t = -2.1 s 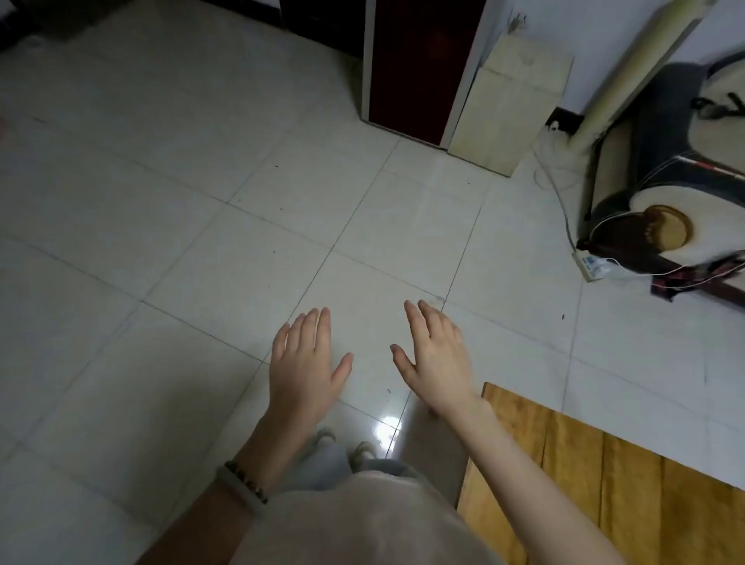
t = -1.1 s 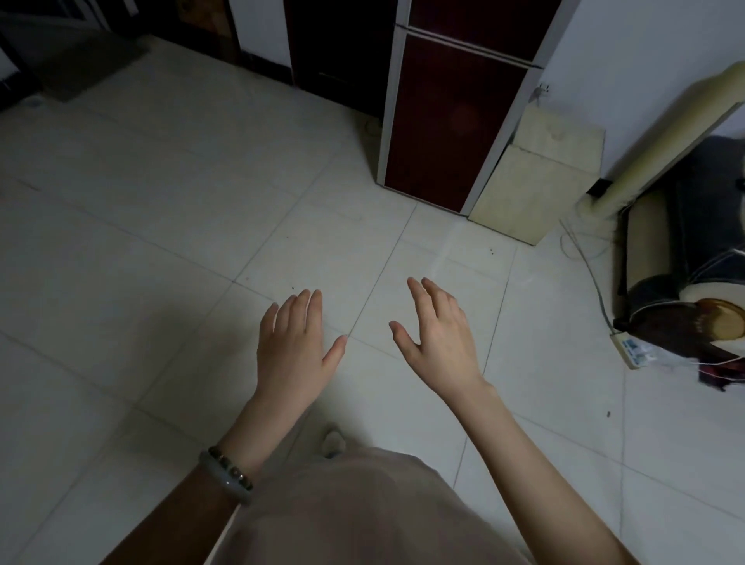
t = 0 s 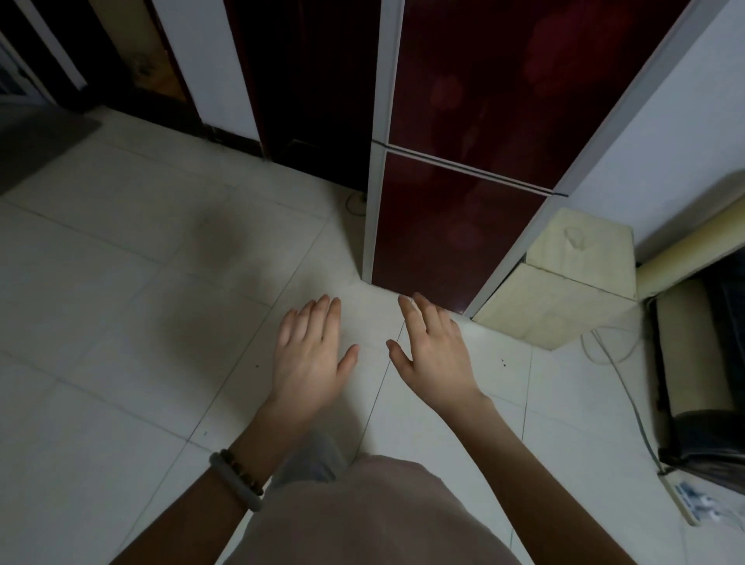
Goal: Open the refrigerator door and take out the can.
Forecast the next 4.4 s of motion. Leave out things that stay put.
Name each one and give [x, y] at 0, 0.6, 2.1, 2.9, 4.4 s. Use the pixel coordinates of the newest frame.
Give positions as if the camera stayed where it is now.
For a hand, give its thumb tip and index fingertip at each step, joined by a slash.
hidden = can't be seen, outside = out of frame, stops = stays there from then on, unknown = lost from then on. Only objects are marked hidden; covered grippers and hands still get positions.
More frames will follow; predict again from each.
dark red upper refrigerator door: [518, 82] [518, 82] [518, 82] outside [686, 28]
left hand: [352, 343]/[328, 309] [321, 185]/[310, 173] outside outside [563, 117]/[624, 21]
right hand: [393, 346]/[407, 306] [359, 216]/[373, 180] outside outside [558, 156]/[651, 104]

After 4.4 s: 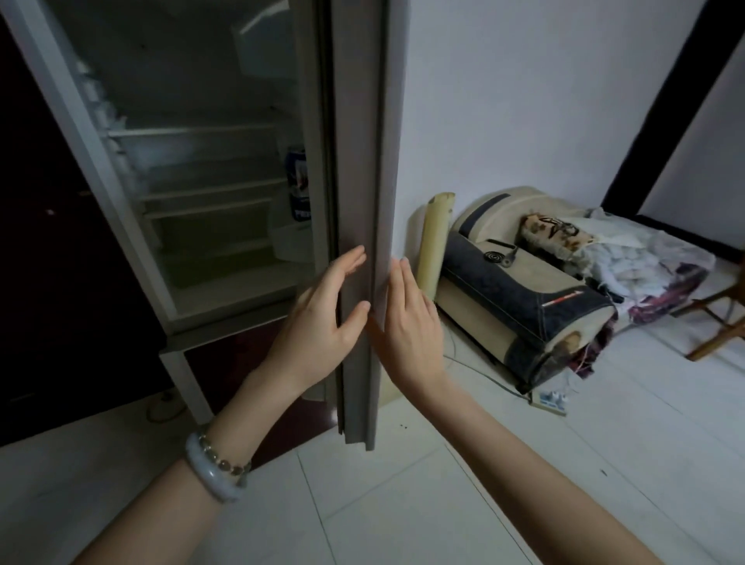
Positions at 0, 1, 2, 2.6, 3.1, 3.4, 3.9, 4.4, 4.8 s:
dark red upper refrigerator door: [367, 204] [436, 178] [446, 159] [443, 155] [445, 142] stops
blue drink can: [299, 184] [299, 184] [299, 184] [299, 184] [299, 184] [299, 184] [494, 130] [494, 124] [499, 114]
left hand: [369, 302]/[363, 244] [414, 348]/[419, 319] [454, 322]/[456, 291] [461, 312]/[462, 282] [465, 298]/[463, 274] [465, 217]/[463, 213] [483, 152]/[465, 134] [486, 150]/[467, 137] [496, 139]/[480, 124]
right hand: [369, 310]/[397, 261] [527, 298]/[526, 254] [541, 245]/[545, 214] [530, 243]/[534, 215] [541, 233]/[539, 227] [541, 185]/[540, 172] [474, 167]/[484, 148] [475, 170]/[479, 154] [485, 161]/[484, 138]

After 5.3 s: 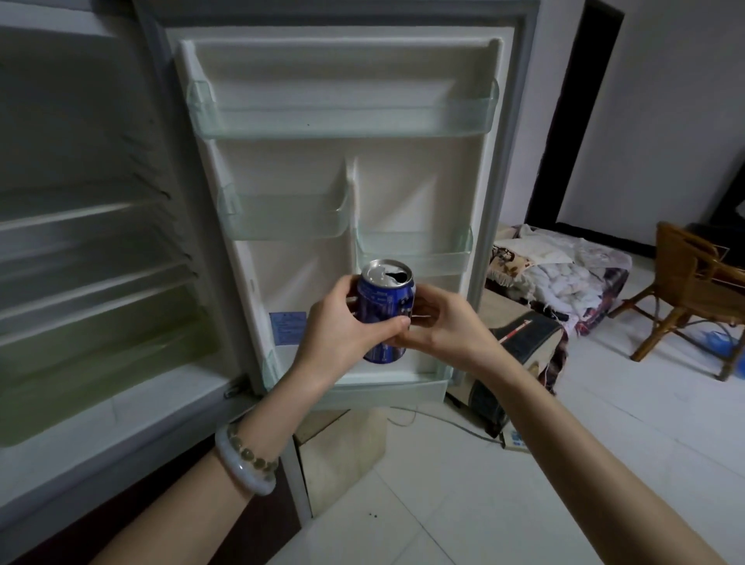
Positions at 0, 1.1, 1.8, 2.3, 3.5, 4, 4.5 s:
dark red upper refrigerator door: [349, 204] [349, 204] [373, 219] [395, 232] [203, 334] [34, 349] outside
blue drink can: [384, 311] [443, 340] [441, 334] [434, 350] outside outside outside
left hand: [408, 321]/[378, 281] [499, 348]/[458, 313] [523, 330]/[466, 305] [527, 348]/[472, 322] outside outside outside
right hand: [385, 336]/[387, 298] [505, 318]/[506, 286] [475, 279]/[492, 247] [503, 300]/[503, 271] outside outside outside

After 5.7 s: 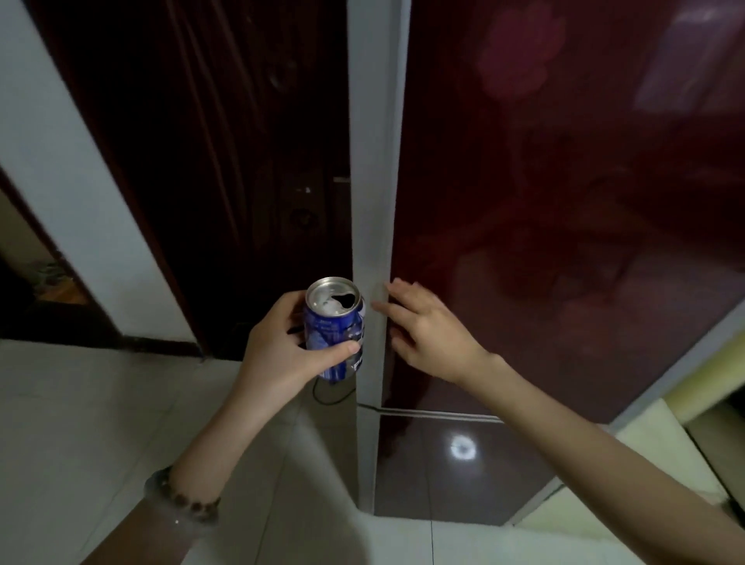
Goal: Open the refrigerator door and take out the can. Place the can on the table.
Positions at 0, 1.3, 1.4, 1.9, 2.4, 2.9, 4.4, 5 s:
dark red upper refrigerator door: [547, 210] [652, 437] stops

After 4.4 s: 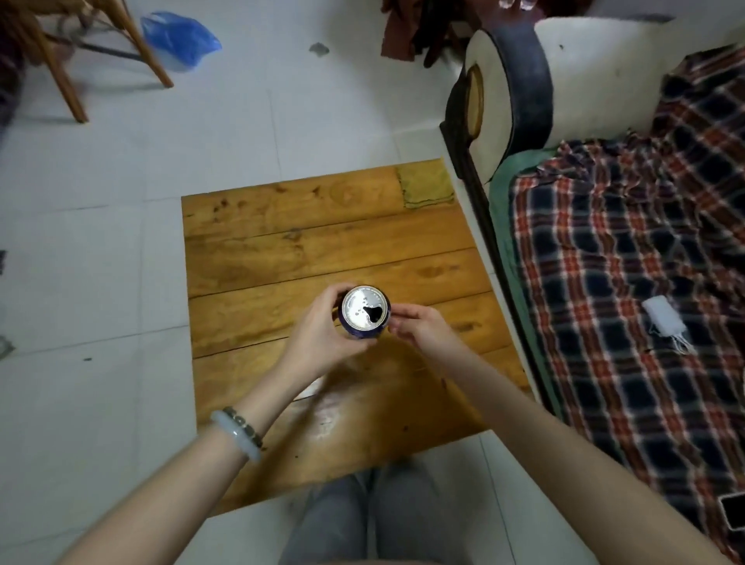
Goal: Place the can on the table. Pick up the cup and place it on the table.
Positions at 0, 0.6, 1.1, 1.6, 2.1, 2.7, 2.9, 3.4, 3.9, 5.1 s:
left hand: [376, 342]/[360, 290] [377, 336]/[357, 304] [370, 336]/[349, 304] [340, 341]/[311, 296] [281, 415]/[208, 364] outside outside unknown
right hand: [396, 327]/[384, 311] [380, 329]/[370, 317] [378, 330]/[366, 319] [392, 317]/[381, 291] [330, 343]/[286, 288] outside outside unknown

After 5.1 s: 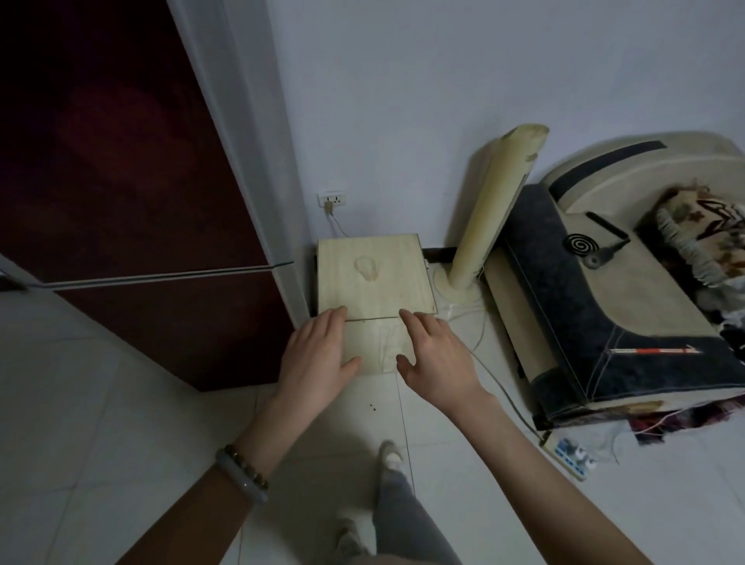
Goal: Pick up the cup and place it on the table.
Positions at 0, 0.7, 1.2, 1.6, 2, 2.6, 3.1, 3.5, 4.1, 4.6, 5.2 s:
clear plastic cup: [367, 269] [367, 269] [367, 269] [372, 266] [381, 233] [439, 194] [500, 261] [577, 454] outside hidden hidden
left hand: [363, 352]/[345, 299] [368, 246]/[344, 224] [371, 272]/[357, 249] [373, 276]/[363, 260] [387, 244]/[375, 226] [442, 210]/[441, 177] [486, 283]/[507, 249] [540, 468]/[601, 442] unknown
right hand: [400, 354]/[403, 305] [403, 240]/[405, 217] [384, 267]/[387, 248] [376, 271]/[378, 258] [386, 241]/[388, 228] [448, 224]/[443, 208] [488, 303]/[498, 275] [536, 498]/[557, 465] outside unknown

